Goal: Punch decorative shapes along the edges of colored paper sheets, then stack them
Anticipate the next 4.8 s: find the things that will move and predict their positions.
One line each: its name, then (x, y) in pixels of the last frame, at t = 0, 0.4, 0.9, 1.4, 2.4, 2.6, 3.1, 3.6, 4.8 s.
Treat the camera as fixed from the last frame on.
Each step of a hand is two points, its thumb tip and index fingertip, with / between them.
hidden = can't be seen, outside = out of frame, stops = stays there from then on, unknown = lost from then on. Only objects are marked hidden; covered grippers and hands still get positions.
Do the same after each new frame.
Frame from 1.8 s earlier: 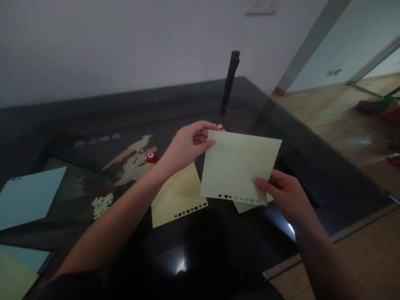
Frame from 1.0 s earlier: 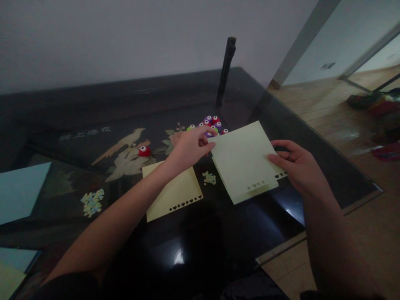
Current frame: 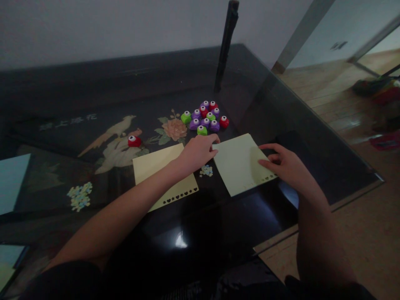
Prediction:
yellow paper sheet with punched edge: (165, 177) (165, 177) (165, 177) (165, 177) (165, 177) (165, 177) (164, 177) (144, 184) (119, 149)
left hand: (216, 151)/(220, 146) (215, 151)/(219, 146) (215, 151)/(219, 146) (216, 151)/(218, 148) (138, 162)/(139, 156) (142, 165)/(138, 154) (147, 169)/(144, 159) (129, 171)/(132, 171) (136, 179)/(142, 171)
right hand: (259, 161)/(258, 150) (258, 161)/(257, 151) (259, 161)/(256, 152) (260, 160)/(259, 152) (204, 148)/(199, 142) (183, 152)/(177, 142) (182, 156)/(177, 147) (172, 154)/(175, 150) unknown

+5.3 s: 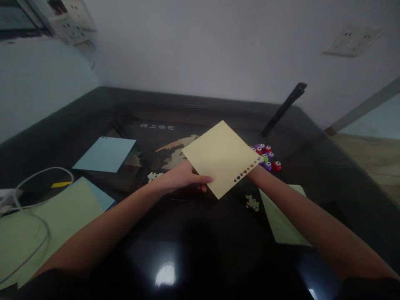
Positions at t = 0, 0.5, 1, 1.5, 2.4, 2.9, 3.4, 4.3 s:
yellow paper sheet with punched edge: (221, 158) (220, 154) (229, 163) (238, 167) (236, 167) (236, 167) (238, 172) (237, 174)
left hand: (214, 181)/(213, 177) (215, 178)/(214, 179) (226, 190)/(229, 192) (235, 197)/(237, 206) (236, 197)/(238, 209) (236, 198)/(238, 210) (240, 205)/(240, 218) (239, 206)/(240, 221)

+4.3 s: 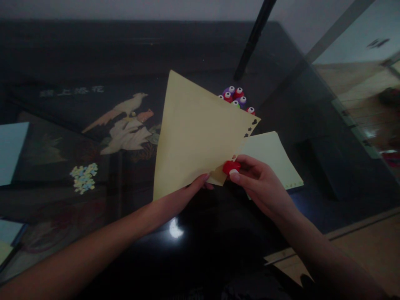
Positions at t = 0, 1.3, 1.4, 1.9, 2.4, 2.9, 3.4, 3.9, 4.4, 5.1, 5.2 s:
left hand: (207, 176)/(210, 191) (207, 176)/(208, 192) (207, 176)/(207, 193) (207, 176)/(206, 193) (207, 177)/(206, 193) (207, 178)/(206, 193) (208, 182)/(208, 190) (206, 175)/(207, 191) (203, 172)/(208, 183) (203, 174)/(208, 192) (202, 172)/(208, 191)

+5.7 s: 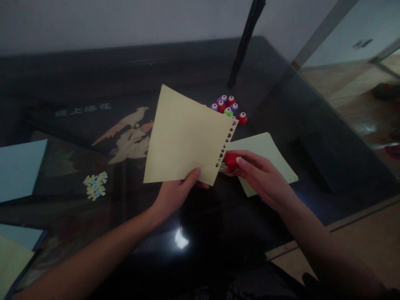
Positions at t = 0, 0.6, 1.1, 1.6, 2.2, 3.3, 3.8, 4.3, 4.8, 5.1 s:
yellow paper sheet with punched edge: (189, 140) (174, 133) (174, 132) (193, 142) (202, 144) (207, 156) (206, 161) (209, 162) (211, 163) (212, 163)
small red craft punch: (234, 161) (234, 154) (231, 128) hidden hidden (228, 130) stops
left hand: (199, 170)/(204, 184) (188, 157)/(189, 154) (190, 157)/(191, 156) (199, 173)/(201, 186) (204, 178)/(203, 195) (203, 180)/(194, 200) (207, 193)/(206, 193) (206, 190)/(206, 193) stops
right hand: (236, 159)/(227, 154) (231, 160)/(227, 146) (228, 134)/(226, 126) (224, 173)/(227, 169) (221, 179)/(224, 178) (222, 176)/(224, 180) (212, 186)/(215, 190) stops

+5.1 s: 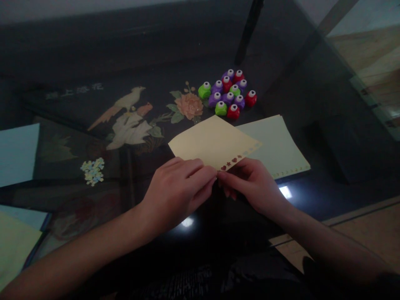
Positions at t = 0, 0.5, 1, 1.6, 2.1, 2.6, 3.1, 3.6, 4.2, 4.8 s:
yellow paper sheet with punched edge: (214, 148) (212, 147) (212, 148) (215, 146) (223, 148) (315, 118) (290, 155) (279, 152) (270, 151) (270, 151)
left hand: (210, 178)/(210, 181) (209, 176)/(208, 180) (208, 177)/(209, 182) (210, 178)/(212, 182) (209, 199)/(211, 206) (210, 172)/(211, 173) (217, 154)/(221, 155) (223, 153)/(229, 152) (235, 176)/(246, 162) (228, 191)/(228, 189)
right hand: (213, 177)/(219, 180) (214, 176)/(218, 179) (214, 176)/(218, 180) (215, 180)/(218, 183) (220, 178)/(217, 179) (299, 160)/(294, 157) (285, 177)/(280, 177) (283, 175)/(277, 182) (285, 144)/(280, 152) (239, 177)/(240, 184)

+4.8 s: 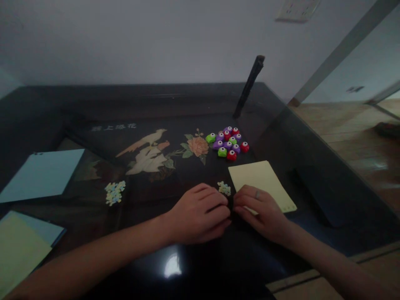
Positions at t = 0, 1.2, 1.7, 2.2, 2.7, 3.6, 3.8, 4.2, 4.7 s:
left hand: (227, 219)/(226, 218) (199, 245)/(184, 252) (200, 247)/(186, 252) (201, 249)/(185, 254) (200, 249)/(185, 254) (200, 247)/(186, 255) (199, 249)/(185, 255) (201, 243)/(189, 255) (200, 238)/(200, 247)
right hand: (235, 207)/(236, 215) (200, 243)/(215, 252) (199, 251)/(216, 248) (195, 252)/(213, 258) (195, 250)/(212, 258) (195, 248)/(209, 259) (195, 249)/(209, 259) (194, 242)/(206, 259) (214, 201)/(204, 199)

